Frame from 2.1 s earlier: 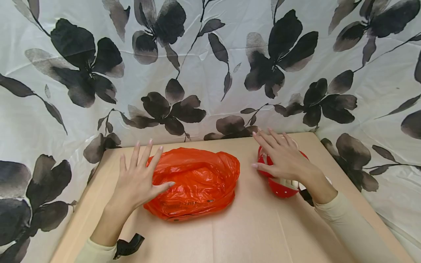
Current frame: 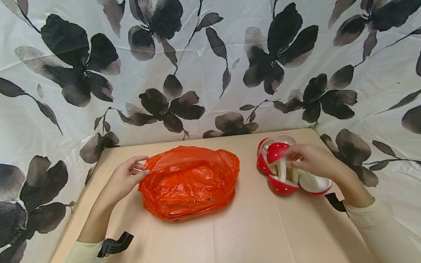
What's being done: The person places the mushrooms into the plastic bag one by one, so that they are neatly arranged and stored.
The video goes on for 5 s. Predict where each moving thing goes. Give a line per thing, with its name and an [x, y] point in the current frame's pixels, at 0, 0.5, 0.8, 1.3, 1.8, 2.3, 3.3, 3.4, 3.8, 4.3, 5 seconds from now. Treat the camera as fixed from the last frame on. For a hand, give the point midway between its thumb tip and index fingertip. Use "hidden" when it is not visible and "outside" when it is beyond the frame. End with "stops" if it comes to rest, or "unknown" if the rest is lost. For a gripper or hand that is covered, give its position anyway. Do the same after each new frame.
red and white toy mushroom: [282, 182] [282, 182] [282, 182] [281, 181] [284, 181] [281, 186] [275, 190] [277, 190] [273, 187] [269, 178] [264, 158]
right hand: [287, 163] [283, 166] [280, 165] [282, 166] [287, 166] [284, 170] [288, 190] [289, 190] [285, 190] [281, 182] [274, 167]

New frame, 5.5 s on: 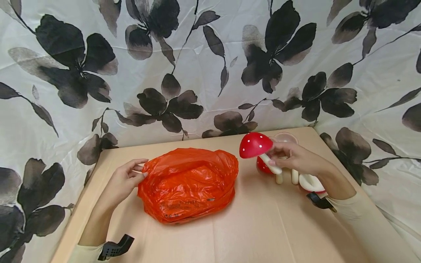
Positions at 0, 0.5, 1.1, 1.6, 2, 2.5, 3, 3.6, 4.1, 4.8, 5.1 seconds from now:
red and white toy mushroom: [259, 149] [253, 141] [241, 136] [229, 134] [215, 136] [196, 147] [186, 161] [177, 175] [173, 184] [170, 196] [170, 199]
right hand: [267, 159] [260, 155] [249, 148] [238, 146] [227, 146] [210, 150] [201, 160] [188, 169] [179, 177] [176, 188] [176, 191]

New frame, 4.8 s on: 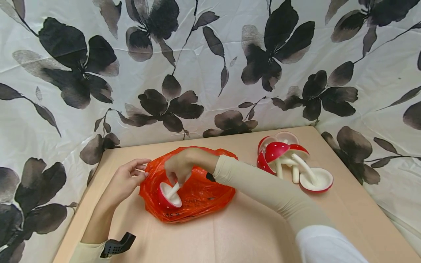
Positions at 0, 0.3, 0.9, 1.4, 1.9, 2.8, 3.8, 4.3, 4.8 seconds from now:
red and white toy mushroom: [170, 195] [171, 198] [164, 196] [165, 196] [162, 187] stops
right hand: [177, 187] [177, 190] [173, 192] [173, 188] [197, 162] [240, 153] [264, 160] [273, 166] [279, 165]

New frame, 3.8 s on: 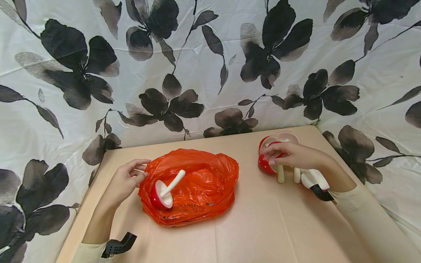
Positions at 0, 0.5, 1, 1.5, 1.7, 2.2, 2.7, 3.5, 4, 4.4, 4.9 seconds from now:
red and white toy mushroom: [278, 159] [278, 159] [278, 159] [278, 159] [278, 159] [274, 153] [272, 151] [272, 148] [269, 145] [267, 142] [261, 139]
right hand: [266, 161] [276, 167] [281, 166] [280, 164] [280, 162] [278, 164] [276, 163] [277, 159] [275, 156] [272, 153] [268, 150]

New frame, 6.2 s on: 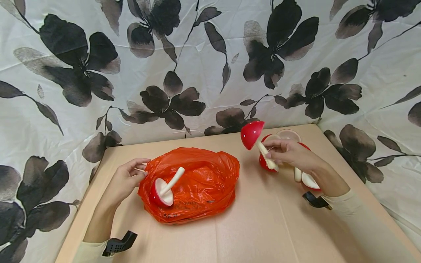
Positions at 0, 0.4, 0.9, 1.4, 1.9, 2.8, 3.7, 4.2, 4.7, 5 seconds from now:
red and white toy mushroom: [255, 140] [252, 138] [247, 139] [237, 137] [230, 137] [205, 143] [194, 156] [194, 166] [198, 178] [201, 180]
right hand: [264, 152] [261, 150] [258, 152] [249, 151] [242, 149] [223, 152] [211, 159] [210, 165] [210, 172] [210, 174]

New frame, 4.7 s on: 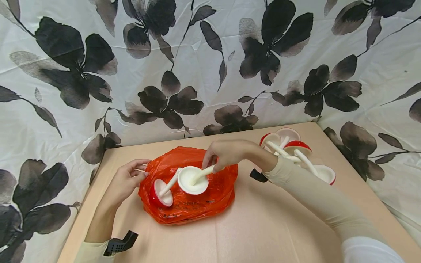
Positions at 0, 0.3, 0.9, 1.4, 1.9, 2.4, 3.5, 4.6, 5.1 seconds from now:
red and white toy mushroom: [195, 178] [199, 180] [204, 177] [203, 175] [196, 183] [192, 192] [198, 187] stops
right hand: [207, 172] [208, 174] [213, 172] [211, 170] [205, 175] [202, 181] [208, 169] [260, 145] [272, 146]

